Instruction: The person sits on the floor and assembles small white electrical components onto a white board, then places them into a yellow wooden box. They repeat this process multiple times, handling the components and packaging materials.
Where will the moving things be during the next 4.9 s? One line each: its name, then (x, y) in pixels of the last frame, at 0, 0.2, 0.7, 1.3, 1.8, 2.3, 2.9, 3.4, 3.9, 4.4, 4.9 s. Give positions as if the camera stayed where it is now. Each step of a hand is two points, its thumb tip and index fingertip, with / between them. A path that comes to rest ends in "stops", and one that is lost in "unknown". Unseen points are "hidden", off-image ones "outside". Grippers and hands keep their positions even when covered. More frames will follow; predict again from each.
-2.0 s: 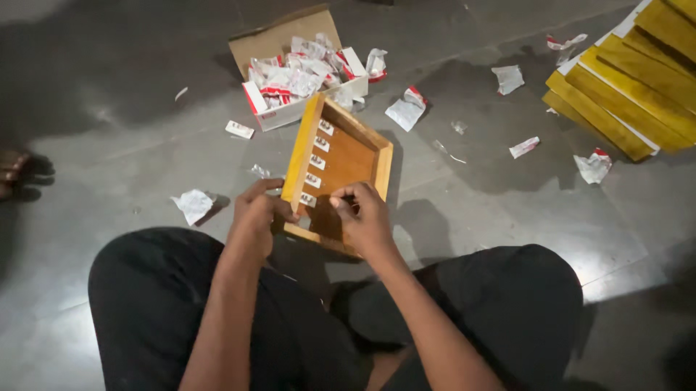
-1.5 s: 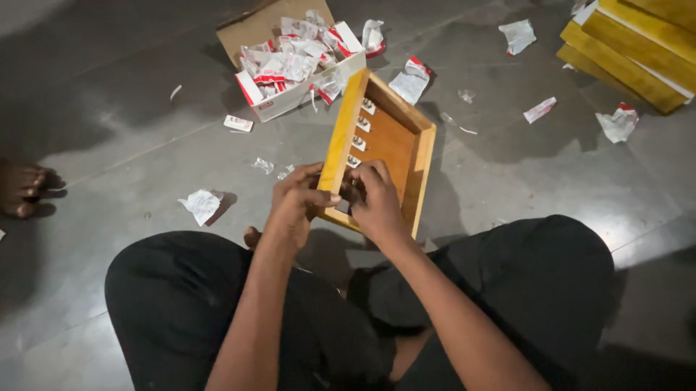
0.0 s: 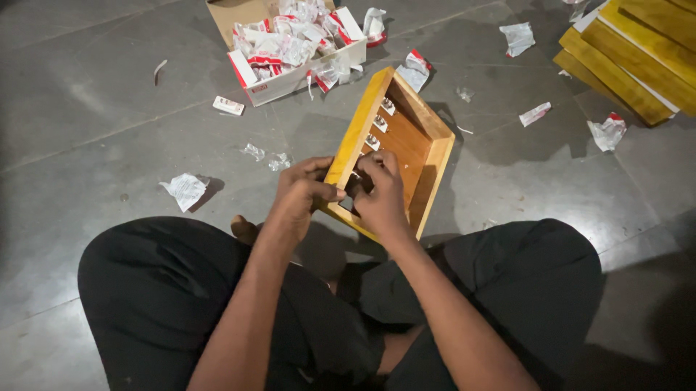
yellow wooden switchboard box with white face: (391, 155) (390, 158) (393, 162) (392, 163) (393, 164) (388, 163) (380, 163) stops
left hand: (337, 195)/(338, 163) (333, 195)/(336, 166) (330, 194)/(341, 167) (334, 195)/(338, 168) (332, 195)/(338, 169) (325, 191)/(333, 168) (321, 195)/(325, 169) stops
right hand: (352, 184)/(356, 168) (352, 185)/(356, 172) (356, 190)/(354, 170) (353, 188)/(358, 171) (354, 189)/(363, 171) (398, 174)/(399, 171) (401, 212)/(407, 202) (386, 218)/(394, 196) (384, 214)/(388, 192) (352, 179)/(358, 168) (346, 185)/(349, 176)

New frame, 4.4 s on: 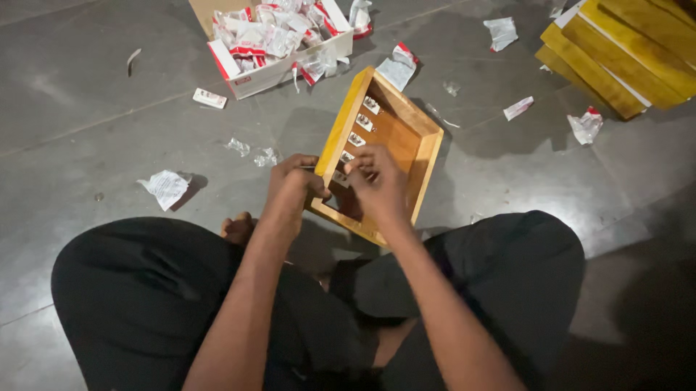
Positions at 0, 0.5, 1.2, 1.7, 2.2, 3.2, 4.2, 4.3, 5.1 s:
left hand: (319, 185)/(324, 164) (321, 185)/(326, 162) (320, 186)/(324, 163) (317, 183)/(323, 168) (317, 183)/(323, 166) (311, 172)/(320, 164) (320, 182)/(327, 166) (320, 181)/(327, 166) (326, 180)/(329, 163)
right hand: (351, 171)/(357, 159) (344, 177)/(348, 168) (344, 187)/(344, 169) (342, 187)/(341, 173) (347, 190)/(342, 172) (334, 197)/(344, 168) (348, 184)/(347, 168) (346, 181)/(348, 169) (352, 180)/(352, 164)

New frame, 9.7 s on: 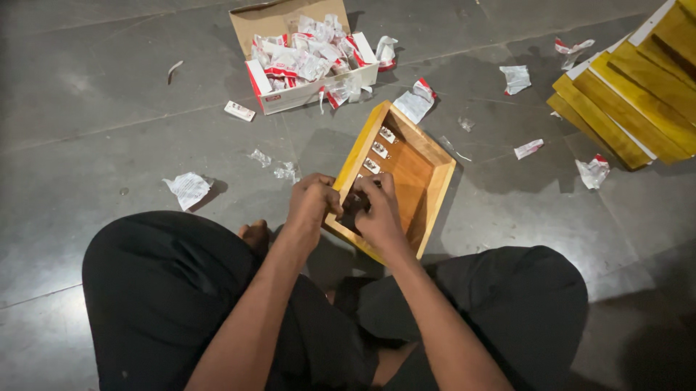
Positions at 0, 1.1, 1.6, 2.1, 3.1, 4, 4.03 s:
left hand: (334, 199)/(337, 187) (330, 197)/(336, 184) (332, 198)/(337, 185) (333, 196)/(337, 185) (319, 183)/(330, 179) stops
right hand: (355, 204)/(355, 188) (362, 209)/(355, 188) (362, 208)/(354, 186) (363, 208)/(356, 188) (378, 209)/(393, 180) (367, 213)/(378, 202) (367, 213)/(377, 199)

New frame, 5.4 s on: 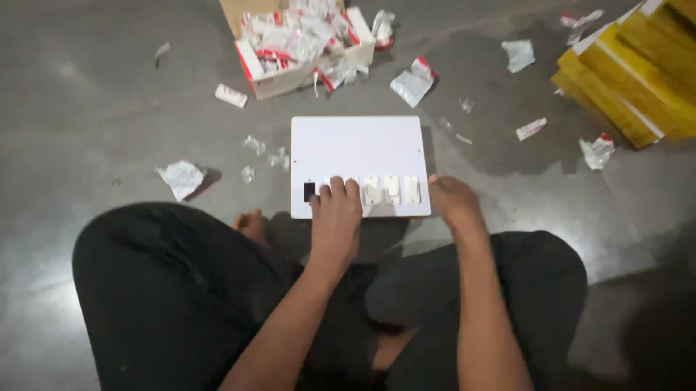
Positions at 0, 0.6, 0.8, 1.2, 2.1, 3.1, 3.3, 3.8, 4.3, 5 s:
small white switch: (231, 96) (231, 96) (231, 96) (231, 96) (264, 112) (314, 156) (318, 190) (328, 193) (329, 179) (329, 179)
left hand: (343, 217)/(350, 194) (358, 209)/(355, 182) (354, 211)/(345, 181) (312, 136)/(308, 143) (259, 121)/(253, 113) (317, 170)/(291, 156) (328, 200)/(301, 191) (334, 212)/(314, 170) (258, 122)/(245, 105) (310, 124)/(306, 95)
right hand: (433, 175)/(438, 182) (400, 220)/(388, 181) (393, 213)/(386, 179) (355, 225)/(354, 188) (360, 209)/(371, 181) (358, 182)/(358, 179) (383, 172)/(380, 178) (379, 177)/(376, 183) (425, 161)/(422, 159) (537, 81)/(535, 82)

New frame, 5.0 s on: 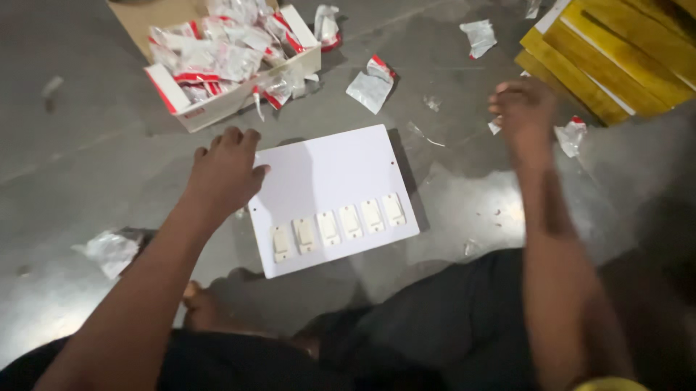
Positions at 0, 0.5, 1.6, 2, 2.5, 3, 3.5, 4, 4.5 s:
small clear plastic screw packet: hidden hidden (348, 200) (358, 211) (367, 211) (363, 209) (362, 211) hidden hidden
left hand: (266, 171)/(255, 139) (272, 119)/(251, 94) (341, 198)/(337, 197) (358, 215)/(353, 216) (365, 203)/(358, 206) (356, 210)/(354, 210) (362, 211)/(349, 214) (358, 216)/(347, 217) (355, 223)/(345, 224)
right hand: (511, 82)/(509, 83) (444, 125)/(447, 117) (359, 205)/(356, 187) (364, 216)/(360, 201) (384, 213)/(381, 210) (371, 209)/(371, 209) (371, 220)/(367, 218) (363, 223)/(360, 220) (368, 229)/(370, 222)

